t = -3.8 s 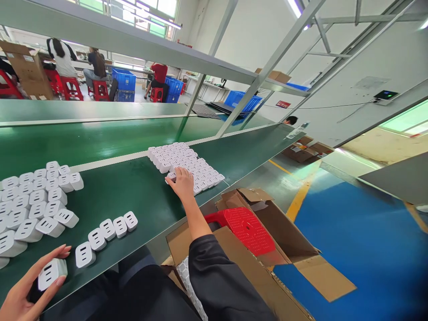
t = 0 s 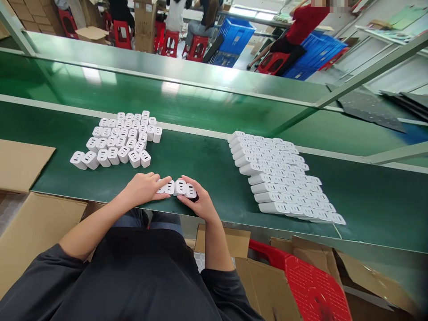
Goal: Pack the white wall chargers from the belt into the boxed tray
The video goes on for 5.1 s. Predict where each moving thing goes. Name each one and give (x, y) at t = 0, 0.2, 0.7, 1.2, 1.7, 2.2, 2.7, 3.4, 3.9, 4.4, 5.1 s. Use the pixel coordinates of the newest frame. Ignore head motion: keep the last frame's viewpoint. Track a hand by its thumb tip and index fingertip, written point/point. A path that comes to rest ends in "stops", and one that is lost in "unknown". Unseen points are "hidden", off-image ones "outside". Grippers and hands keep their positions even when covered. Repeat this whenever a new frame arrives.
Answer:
bunch of four white chargers: hidden (159, 183) (117, 201) (21, 296) outside outside outside outside hidden hidden hidden
pair of white chargers: (186, 189) (185, 189) (185, 190) (185, 190) (185, 190) (185, 190) (185, 190) (185, 190) (185, 190) (176, 189) (71, 237)
left hand: (168, 194)/(168, 179) (164, 187)/(161, 173) (108, 177)/(129, 188) (23, 259)/(58, 240) outside outside outside outside unknown
right hand: (179, 196)/(181, 178) (179, 195)/(180, 179) (133, 219)/(125, 193) (63, 271)/(22, 273) outside (11, 316)/(16, 317) outside outside (139, 170)/(141, 160) (162, 193)/(167, 183) (48, 270)/(41, 240)

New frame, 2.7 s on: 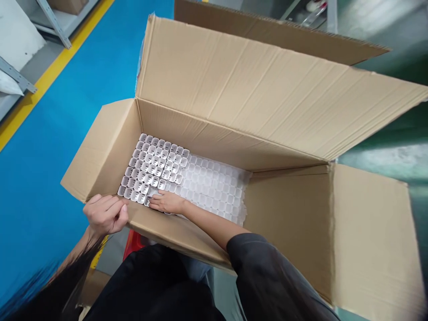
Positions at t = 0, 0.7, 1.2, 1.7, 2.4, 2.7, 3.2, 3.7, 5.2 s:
bunch of four white chargers: (158, 202) (166, 209) hidden hidden hidden hidden hidden hidden hidden
pair of white chargers: outside outside outside outside outside outside (244, 271) (180, 193) hidden
right hand: (155, 206)/(152, 206) (205, 202)/(190, 195) unknown

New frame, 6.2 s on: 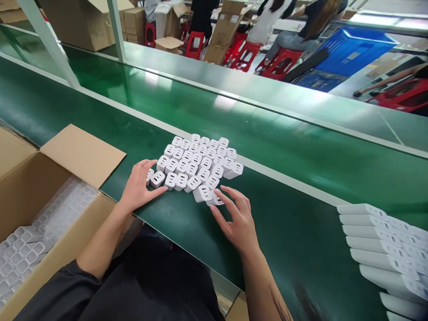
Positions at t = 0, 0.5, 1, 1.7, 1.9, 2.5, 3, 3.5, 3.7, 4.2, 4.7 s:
pair of white chargers: (154, 178) (152, 184) (151, 185) (153, 184) (150, 187) hidden hidden hidden hidden (140, 181) (140, 181)
pair of white chargers: (176, 181) (176, 181) (173, 180) (172, 182) (168, 188) (171, 189) (169, 191) (166, 190) (167, 191) hidden hidden
white wall charger: (203, 193) (203, 193) hidden hidden hidden hidden (202, 192) (202, 193) (202, 193) (192, 198) (188, 200)
white wall charger: (215, 199) (215, 199) (215, 199) (215, 199) (215, 199) (215, 199) (216, 198) (218, 198) (218, 197) (216, 195) (206, 206)
left hand: (163, 185)/(155, 161) (150, 193)/(162, 169) (154, 194)/(169, 173) (146, 186)/(168, 172) (160, 198)/(171, 170) (166, 207)/(177, 179) (176, 205)/(179, 177) (175, 202)/(178, 182) (180, 207)/(185, 182) (202, 212)/(203, 188) (200, 216)/(203, 192)
right hand: (213, 205)/(213, 190) (207, 205)/(204, 192) (176, 193)/(170, 182) (176, 198)/(168, 186) (176, 200)/(170, 183) (180, 197)/(176, 185) (196, 193)/(193, 177) (205, 200)/(192, 193) (214, 200)/(201, 188) (221, 201)/(220, 189) (228, 195)/(216, 185)

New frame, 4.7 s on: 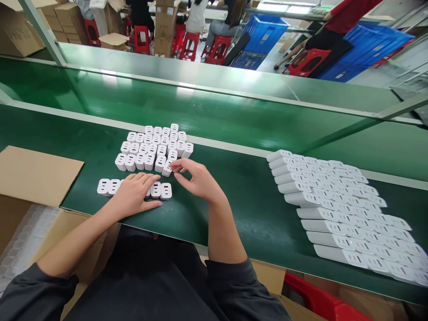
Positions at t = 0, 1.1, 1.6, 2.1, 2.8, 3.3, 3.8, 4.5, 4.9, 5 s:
white wall charger: (168, 168) (177, 192) (173, 194) (172, 194) hidden hidden hidden (168, 193) stops
white wall charger: (172, 156) (164, 166) (174, 173) (181, 189) (185, 189) (179, 192) stops
white wall charger: hidden (174, 156) (174, 156) (174, 157) (188, 176) (187, 191) stops
white wall charger: hidden (148, 162) (148, 162) (148, 162) (148, 162) (148, 162) (147, 163) (187, 173) (197, 192) (198, 191)
left hand: (162, 200)/(161, 178) (184, 198)/(175, 186) (175, 198)/(174, 188) (178, 201)/(174, 182) (188, 198)/(181, 180) (179, 200)/(179, 182) (178, 201)/(175, 185) (127, 171)/(128, 155) (133, 164)/(132, 155) (132, 163)/(131, 154)
right hand: (177, 175)/(167, 169) (175, 172)/(166, 170) (177, 179)/(172, 168) (177, 163)/(179, 168) (197, 180)/(184, 173) (190, 181)/(180, 172) (147, 169)/(137, 159) (196, 176)/(185, 172) (208, 196)/(196, 190) (207, 197)/(195, 189)

